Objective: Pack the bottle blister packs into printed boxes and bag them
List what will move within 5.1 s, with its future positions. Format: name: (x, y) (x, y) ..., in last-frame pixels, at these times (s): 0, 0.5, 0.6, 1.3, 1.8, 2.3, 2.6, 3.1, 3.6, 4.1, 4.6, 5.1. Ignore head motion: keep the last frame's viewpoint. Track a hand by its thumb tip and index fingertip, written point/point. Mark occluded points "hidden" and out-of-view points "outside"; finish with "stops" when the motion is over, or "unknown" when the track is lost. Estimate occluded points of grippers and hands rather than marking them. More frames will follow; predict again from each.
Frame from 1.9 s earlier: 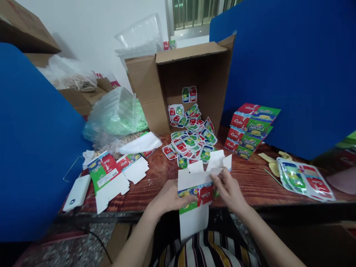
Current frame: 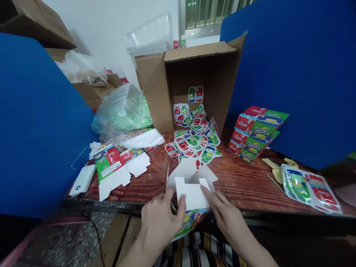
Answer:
printed Cola and Sprite box: (191, 194) (186, 191) (188, 168) (198, 173) (206, 176) (203, 175) (203, 176) (200, 180) (199, 181) (201, 181) (206, 184) (178, 179)
left hand: (179, 196)/(172, 200) (152, 217)/(146, 222) (160, 193)/(153, 201) (183, 173)/(181, 158) (190, 174)/(193, 158) (200, 176)/(200, 166) (195, 171)/(196, 166) (191, 173)/(195, 167) (190, 172)/(190, 164) (191, 173)/(190, 164) (196, 179)/(195, 166) (152, 171)/(157, 163)
right hand: (212, 202)/(201, 187) (212, 203)/(203, 186) (210, 187)/(200, 170) (206, 182)/(204, 182) (222, 186)/(233, 173) (215, 175)/(218, 171) (210, 175)/(218, 159) (208, 180)/(206, 171) (202, 175)/(201, 160) (205, 172)/(206, 159) (212, 173)/(215, 163) (198, 204)/(183, 206)

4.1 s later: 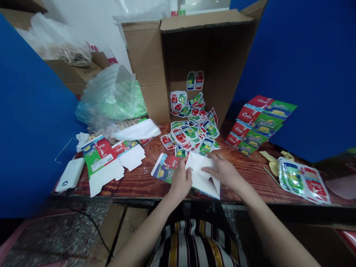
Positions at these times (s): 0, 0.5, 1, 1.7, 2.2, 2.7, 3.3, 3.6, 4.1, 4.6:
printed Cola and Sprite box: (199, 175) (205, 179) (177, 176) (114, 151) (103, 147) stops
thick stack of bottle blister packs: hidden hidden hidden hidden (186, 152) (183, 147) (180, 168) (180, 169) (169, 175) (168, 175)
left hand: (189, 168)/(188, 158) (195, 175)/(194, 162) (146, 170)/(152, 159) (93, 154)/(96, 149) (84, 148)/(86, 147) (162, 162)/(164, 153) (169, 157)/(167, 150) (176, 166)/(169, 161) (169, 173)/(165, 168) (158, 158)/(164, 165)
right hand: (204, 166)/(205, 153) (212, 168)/(214, 157) (197, 203)/(182, 208) (182, 191)/(173, 184) (187, 162)/(186, 153) (175, 146)/(177, 136) (185, 164)/(185, 155) (180, 160)/(181, 157) (174, 143)/(182, 132) (174, 139)/(176, 135)

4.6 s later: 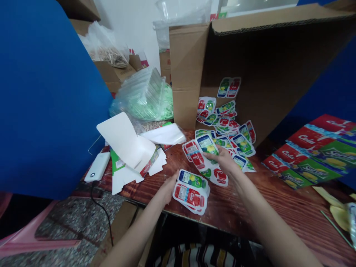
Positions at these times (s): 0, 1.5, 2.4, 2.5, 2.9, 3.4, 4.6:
thick stack of bottle blister packs: (191, 191) (191, 191) (193, 190) (193, 190) (193, 190) (193, 190) (186, 196)
small bunch of bottle blister packs: hidden hidden (214, 149) (214, 146) (228, 141) (214, 148) (183, 162)
left hand: (182, 169)/(186, 177) (186, 173)/(187, 178) (190, 185)/(186, 179) (190, 185)/(186, 179) (190, 185)/(186, 179) (190, 185)/(186, 179) (181, 193)/(179, 184)
right hand: (204, 153)/(205, 147) (196, 182)/(193, 175) (211, 146)/(211, 136) (215, 144)/(215, 134) (232, 142)/(228, 134) (213, 144)/(213, 142) (209, 151)/(212, 146)

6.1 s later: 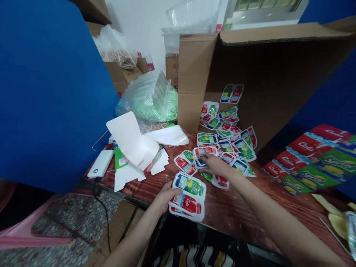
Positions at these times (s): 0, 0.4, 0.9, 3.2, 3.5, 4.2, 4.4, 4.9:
thick stack of bottle blister packs: (187, 197) (188, 196) (188, 195) (188, 196) (188, 197) (190, 196) (190, 197) (194, 177)
small bunch of bottle blister packs: (186, 163) (186, 163) (186, 163) hidden (187, 159) (213, 163) (209, 182) hidden
red and green bottle blister pack: (205, 156) (192, 156) (186, 157) hidden hidden hidden hidden hidden
left hand: (184, 192)/(180, 184) (184, 192)/(181, 184) (184, 191)/(180, 184) (183, 192)/(181, 184) (183, 192)/(181, 184) (188, 190)/(186, 183) (189, 186)/(187, 180) (192, 187)/(184, 174)
right hand: (201, 169)/(200, 158) (203, 160)/(190, 158) (205, 168)/(201, 154) unknown

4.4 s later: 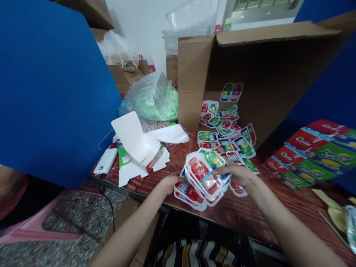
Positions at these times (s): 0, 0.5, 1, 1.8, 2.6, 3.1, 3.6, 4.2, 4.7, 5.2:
thick stack of bottle blister packs: (190, 191) (194, 173) (196, 171) (210, 169) (199, 182) (187, 182) stops
small bunch of bottle blister packs: hidden (243, 180) (243, 180) (243, 180) (243, 180) (245, 179) (252, 169) (248, 180) (226, 167) (223, 178)
left hand: (189, 181)/(188, 176) (193, 182)/(185, 170) (198, 184)/(190, 170) (196, 187)/(197, 169) (201, 186)/(197, 174) (187, 179)/(185, 175) stops
right hand: (215, 172)/(211, 165) (202, 170)/(204, 168) (204, 171)/(206, 166) (214, 177)/(227, 158) (203, 192)/(207, 172) (243, 186)/(229, 164) (241, 164)/(233, 155) (239, 174)/(237, 168) (219, 164)/(215, 155) (226, 167)/(230, 169)

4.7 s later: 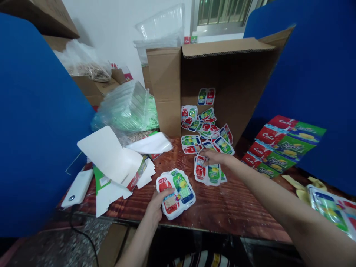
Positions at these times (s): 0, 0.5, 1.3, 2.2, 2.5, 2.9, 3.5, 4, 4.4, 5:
small bunch of bottle blister packs: (208, 171) (206, 185) (203, 189) stops
red and green bottle blister pack: hidden (222, 148) (217, 148) (207, 184) (207, 184) hidden hidden hidden hidden hidden
red and green bottle blister pack: hidden hidden hidden (219, 149) (219, 150) (212, 179) (205, 185) (205, 183) (203, 178) (206, 186)
right hand: (204, 167)/(198, 159) (210, 169)/(214, 170) (211, 144)/(216, 139) (227, 150)/(233, 152) (225, 151)/(226, 147) (213, 189)/(215, 178) (207, 185)/(200, 168) (205, 181)/(204, 171) (207, 179)/(196, 163) (210, 189)/(207, 179)

